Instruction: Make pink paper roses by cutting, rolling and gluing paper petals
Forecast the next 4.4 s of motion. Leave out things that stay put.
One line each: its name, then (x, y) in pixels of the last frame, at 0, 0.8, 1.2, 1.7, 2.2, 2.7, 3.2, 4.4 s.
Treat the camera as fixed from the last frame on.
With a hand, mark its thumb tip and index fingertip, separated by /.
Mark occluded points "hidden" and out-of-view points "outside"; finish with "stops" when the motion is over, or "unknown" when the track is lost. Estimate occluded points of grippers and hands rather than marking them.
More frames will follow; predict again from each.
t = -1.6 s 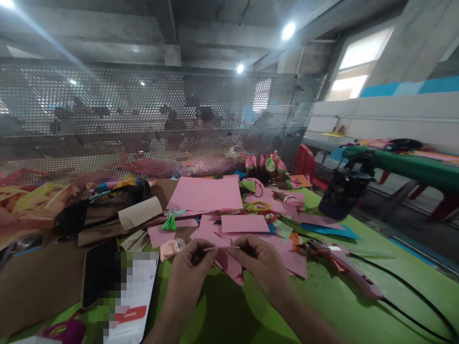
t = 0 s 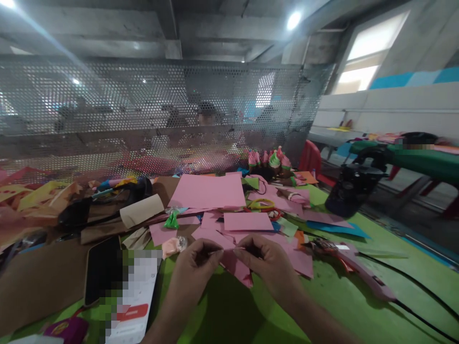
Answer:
left hand: (223, 251)/(222, 252) (217, 248)/(217, 250) (215, 246)/(214, 251) (214, 247)/(213, 248) (218, 250)/(220, 253) (217, 240)/(219, 247) (222, 249)/(225, 258) (216, 244)/(219, 254)
right hand: (234, 248)/(238, 255) (234, 247)/(239, 253) (235, 246)/(239, 251) (235, 244)/(240, 250) (232, 251)/(235, 256) (226, 239)/(230, 241) (232, 247)/(236, 249) (234, 242)/(239, 247)

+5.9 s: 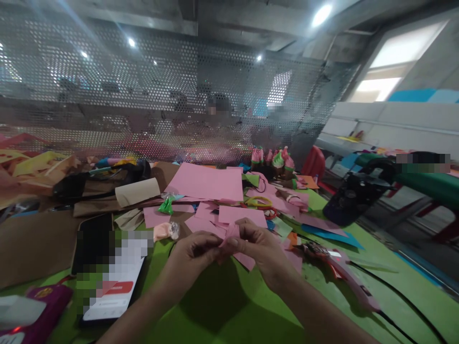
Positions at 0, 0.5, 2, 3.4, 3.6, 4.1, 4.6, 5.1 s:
right hand: (228, 241)/(230, 246) (232, 231)/(235, 237) (231, 232)/(236, 239) (230, 232)/(236, 237) (231, 230)/(234, 238) (232, 230)/(239, 236) (232, 232)/(237, 234) (227, 233)/(237, 238)

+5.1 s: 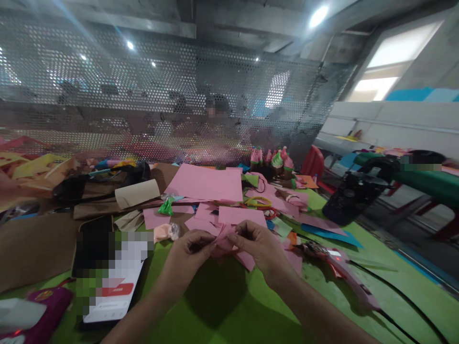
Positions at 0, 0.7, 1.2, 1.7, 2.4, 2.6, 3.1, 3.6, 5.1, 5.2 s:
pink paper rose: (225, 240) (217, 244) (223, 249) (219, 246) (217, 242) (218, 243) (228, 235) (229, 231) (223, 231) (224, 230)
left hand: (216, 243)/(217, 244) (209, 232)/(212, 231) (215, 241)/(219, 241) (213, 234)/(223, 240) (208, 231)/(213, 235) (210, 233)/(215, 234) (223, 248)/(225, 242) (215, 246)/(221, 251) (214, 235)/(215, 238) (214, 233)/(214, 237)
right hand: (227, 234)/(237, 238) (227, 253)/(221, 255) (224, 241)/(224, 238) (228, 240)/(227, 239) (238, 250)/(220, 232) (223, 256)/(222, 246) (229, 231)/(236, 238) (227, 233)/(232, 224) (225, 236)/(225, 234) (224, 236)/(224, 233)

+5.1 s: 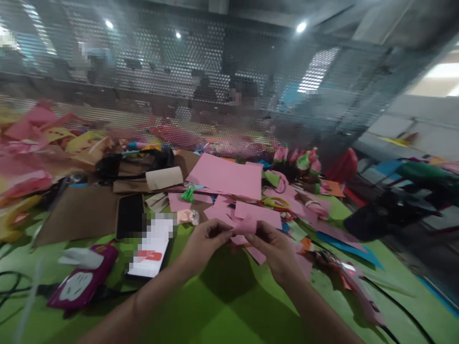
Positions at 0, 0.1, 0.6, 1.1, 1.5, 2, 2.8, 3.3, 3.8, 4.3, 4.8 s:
pink paper rose: (243, 228) (244, 228) (245, 226) (246, 227) (247, 227) (250, 232) (245, 236) (246, 238) (246, 238) (246, 237) (242, 234)
left hand: (234, 230)/(235, 233) (235, 229)/(234, 232) (234, 234)/(234, 227) (231, 232)/(231, 233) (234, 233)/(233, 231) (232, 238)/(238, 233) (238, 239)/(241, 249) (238, 240)/(242, 247) (238, 241)/(242, 249) (239, 240)/(241, 249) (236, 235)/(239, 246)
right hand: (246, 234)/(244, 232) (244, 233)/(242, 229) (248, 229)/(247, 230) (247, 232)/(246, 231) (247, 233)/(246, 231) (250, 230)/(250, 236) stops

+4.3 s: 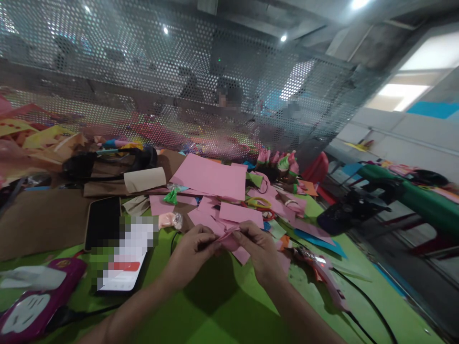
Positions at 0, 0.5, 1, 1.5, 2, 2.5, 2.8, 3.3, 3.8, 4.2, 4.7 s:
left hand: (222, 242)/(223, 251) (219, 238)/(221, 248) (218, 237)/(220, 249) (221, 245)/(224, 251) (218, 240)/(222, 249) (218, 239)/(221, 248) (214, 240)/(221, 245) (217, 239)/(223, 245) (216, 234)/(220, 240) (215, 235)/(219, 236) (216, 235)/(221, 240)
right hand: (234, 230)/(234, 237) (233, 230)/(236, 237) (234, 229)/(236, 234) (234, 231)/(236, 237) (236, 228)/(237, 224) (237, 229)/(238, 226) (235, 233)/(241, 232) (236, 231)/(240, 233) (237, 228)/(239, 227) (233, 230)/(236, 236) (232, 231)/(234, 234)

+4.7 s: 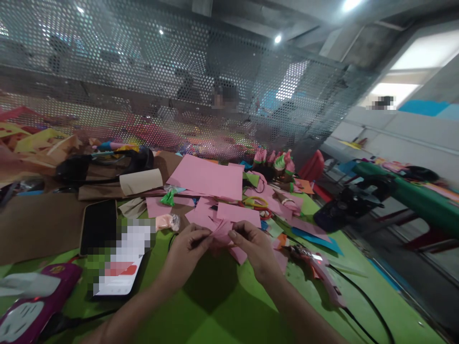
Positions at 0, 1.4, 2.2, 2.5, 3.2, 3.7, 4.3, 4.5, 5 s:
pink paper rose: (222, 234) (223, 234) (226, 230) (242, 222) (243, 218) (229, 222) hidden hidden hidden
brown paper cone: hidden hidden hidden (200, 243) (202, 233) (217, 244) (208, 239) (207, 240) (202, 243)
left hand: (213, 236)/(218, 240) (211, 233)/(218, 233) (213, 230)/(217, 233) (190, 213)/(194, 208) (197, 240)/(200, 230) (213, 255)/(217, 233) (204, 253)/(205, 224) (203, 247)/(204, 222) (208, 249)/(206, 225)
right hand: (229, 231)/(232, 234) (222, 241)/(222, 241) (230, 235)/(230, 234) (243, 225)/(243, 224) (245, 226)/(245, 219) (232, 227)/(233, 225) (195, 194)/(186, 179) (151, 189)/(145, 183) (142, 185)/(144, 183)

